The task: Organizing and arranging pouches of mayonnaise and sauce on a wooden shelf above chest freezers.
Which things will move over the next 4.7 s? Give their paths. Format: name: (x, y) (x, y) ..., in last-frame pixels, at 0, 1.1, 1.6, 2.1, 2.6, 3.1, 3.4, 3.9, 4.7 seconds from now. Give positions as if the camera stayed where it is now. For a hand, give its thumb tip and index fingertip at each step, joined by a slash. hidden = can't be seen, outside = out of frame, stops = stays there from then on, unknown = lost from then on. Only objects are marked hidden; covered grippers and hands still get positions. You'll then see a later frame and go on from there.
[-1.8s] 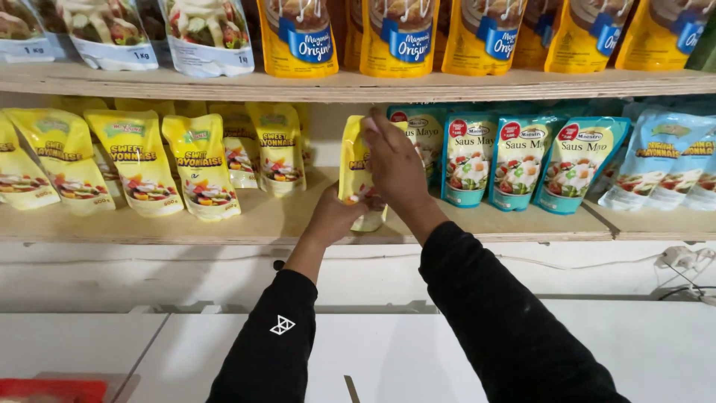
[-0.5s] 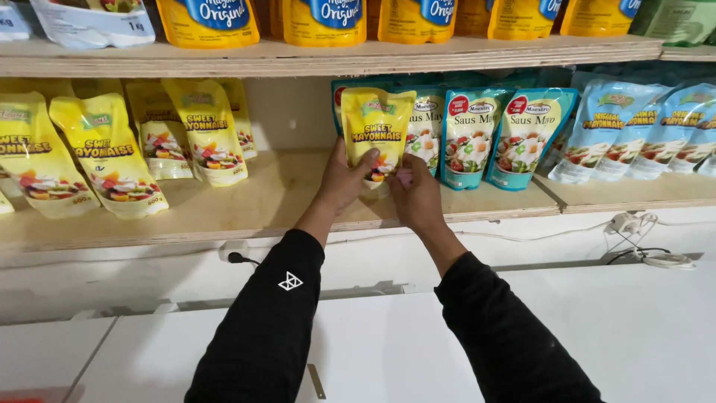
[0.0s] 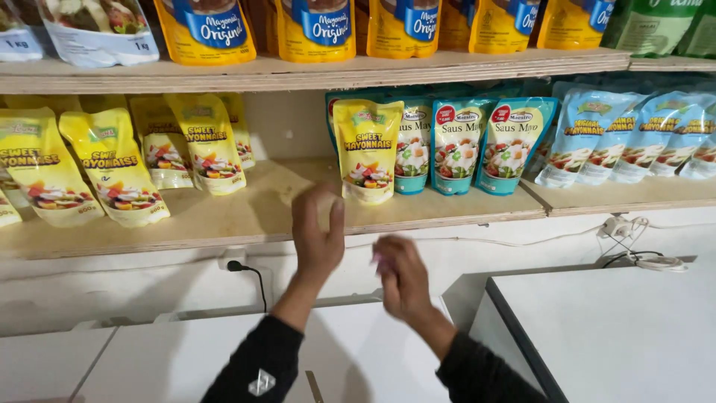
yellow sweet mayonnaise pouch: (210, 143) (210, 143) (210, 143) (210, 143) (229, 131) (302, 122) (307, 116) (301, 116) (294, 116)
pink cloth: (380, 262) (345, 369) stops
left hand: (341, 203)/(336, 193) (316, 225)/(314, 214) (283, 234)/(274, 209) (247, 183)/(190, 144) (254, 171)/(238, 164) (316, 158)/(296, 147) (322, 151)/(306, 137) stops
right hand: (387, 263)/(371, 250) (333, 243)/(327, 214) (309, 232)/(311, 210) (296, 214)/(296, 204) (283, 213)/(290, 192) (267, 207)/(285, 188) (280, 202)/(298, 186) stops

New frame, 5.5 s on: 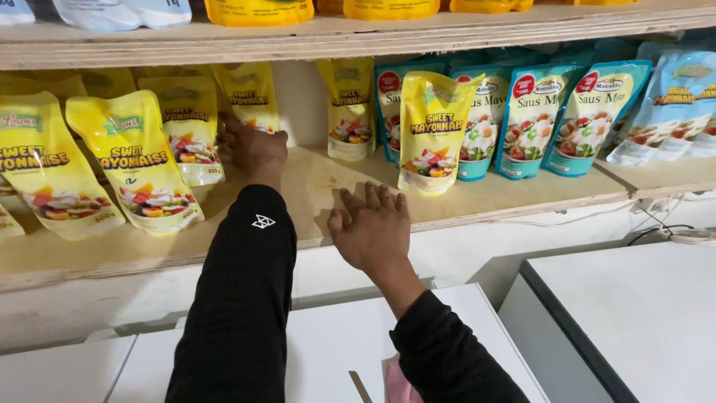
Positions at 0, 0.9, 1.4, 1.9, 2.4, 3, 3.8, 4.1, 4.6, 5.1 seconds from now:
yellow sweet mayonnaise pouch: (248, 106) (264, 114) (330, 126) (361, 128) (338, 128) stops
yellow mayonnaise pouch marked 12: (134, 162) (134, 162) (134, 162) (134, 162) (134, 162) (145, 158) (319, 150) (359, 144) (372, 143) (378, 147)
left hand: (279, 134)/(223, 116) (293, 117)/(233, 109) (356, 132)/(306, 122) (385, 138)/(339, 122) (349, 172)/(301, 142) (205, 186)/(103, 156) (353, 177)/(300, 161) (386, 174)/(338, 159) (396, 176)/(345, 157) (261, 176)/(216, 148)
right hand: (334, 212)/(345, 193) (337, 210)/(347, 192) (336, 213)/(345, 195) (337, 214)/(348, 194) (325, 231)/(328, 216) (322, 233)/(323, 220) (328, 232)/(403, 170) (338, 228)/(407, 176) (342, 230)/(401, 178) (301, 253)/(303, 206)

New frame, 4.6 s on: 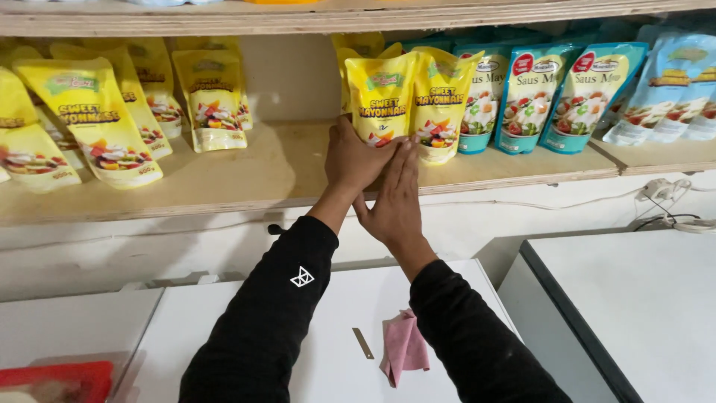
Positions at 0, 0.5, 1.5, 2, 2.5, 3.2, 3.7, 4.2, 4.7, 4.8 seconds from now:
yellow sweet mayonnaise pouch: (213, 100) (213, 100) (242, 91) (311, 77) (317, 71) (290, 67) stops
yellow sweet mayonnaise pouch: (243, 92) (243, 92) (243, 92) (243, 92) (243, 92) (243, 92) (220, 77) (255, 91) (329, 90) (333, 91)
left hand: (403, 142)/(356, 124) (279, 141)/(238, 112) (269, 104)/(223, 92) (292, 66)/(304, 61) (337, 80)/(301, 58) (314, 82)/(279, 68) (250, 112)/(192, 86) (284, 114)/(245, 102) (335, 120)/(313, 101) (348, 117)/(318, 100)
right hand: (351, 192)/(407, 143) (313, 207)/(317, 164) (295, 199)/(305, 160) (306, 197)/(314, 161) (306, 198)/(316, 162) (305, 200)/(314, 163) (301, 197)/(311, 162) (298, 201)/(313, 167) stops

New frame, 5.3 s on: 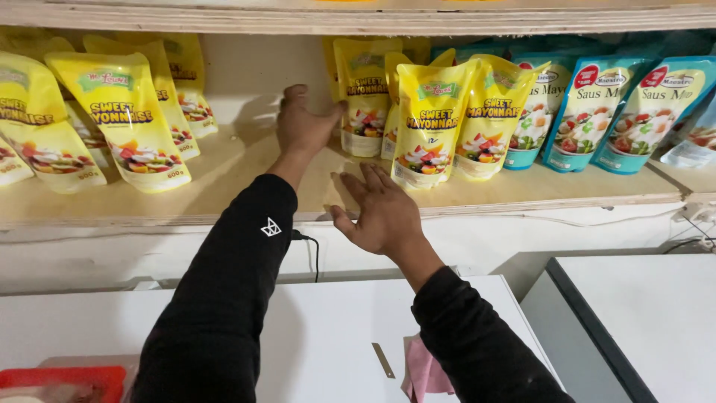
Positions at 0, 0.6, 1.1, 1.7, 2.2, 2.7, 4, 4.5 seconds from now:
yellow sweet mayonnaise pouch: (188, 86) (179, 66) (249, 75) (288, 95) (327, 113) (371, 109) (371, 119) (371, 119)
yellow sweet mayonnaise pouch: (125, 121) (125, 121) (125, 121) (125, 121) (125, 121) (125, 121) (226, 117) (301, 96)
left hand: (338, 105)/(303, 88) (221, 89)/(164, 84) (254, 99)/(214, 84) (317, 96)/(265, 81) (363, 100)/(302, 98) (403, 106)/(351, 98) (266, 141)/(215, 125) (322, 117)/(283, 104)
right hand: (334, 213)/(347, 179) (334, 209)/(349, 175) (337, 208)/(350, 173) (334, 216)/(351, 173) (332, 215)/(361, 179) (338, 220)/(364, 186) (342, 219)/(366, 192) (340, 220)/(366, 195)

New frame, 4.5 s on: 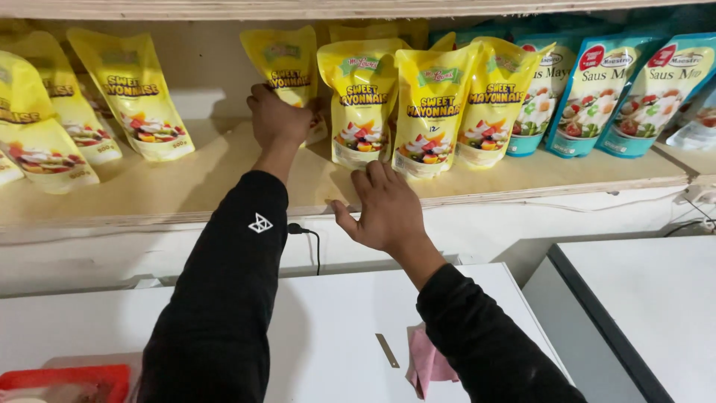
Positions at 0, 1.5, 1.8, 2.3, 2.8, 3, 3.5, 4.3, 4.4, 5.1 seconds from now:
yellow sweet mayonnaise pouch: (136, 95) (136, 95) (127, 91) (209, 92) (290, 84) (295, 82) (304, 85) (298, 90) stops
yellow sweet mayonnaise pouch: (34, 123) (34, 123) (34, 123) (34, 123) (34, 123) (34, 123) (34, 123) (34, 123) (34, 123) (111, 117)
left hand: (311, 106)/(270, 94) (235, 100)/(185, 58) (179, 127)/(90, 105) (239, 124)/(194, 112) (304, 102)/(269, 96) (307, 100)/(274, 88) (319, 101)/(276, 86) (115, 145)/(28, 100) (81, 146)/outside (163, 146)/(88, 137)

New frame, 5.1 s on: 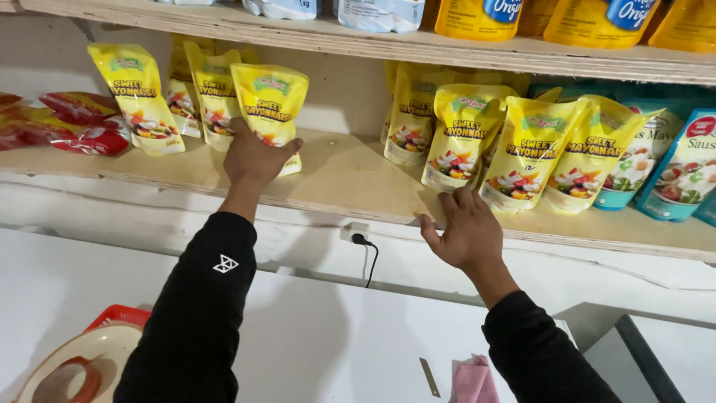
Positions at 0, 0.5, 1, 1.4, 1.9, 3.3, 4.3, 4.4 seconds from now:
yellow sweet mayonnaise pouch: (270, 116) (378, 124) (411, 124) stops
yellow sweet mayonnaise pouch: (217, 95) (217, 95) (217, 95) (217, 95) (224, 101) (345, 97) (371, 107) (371, 107)
left hand: (298, 144)/(247, 129) (399, 147)/(354, 133) (428, 151)/(387, 132) (377, 154)/(349, 128) (256, 128)/(195, 101) (362, 120)/(343, 111) (316, 119)/(291, 95) (284, 117)/(245, 96)

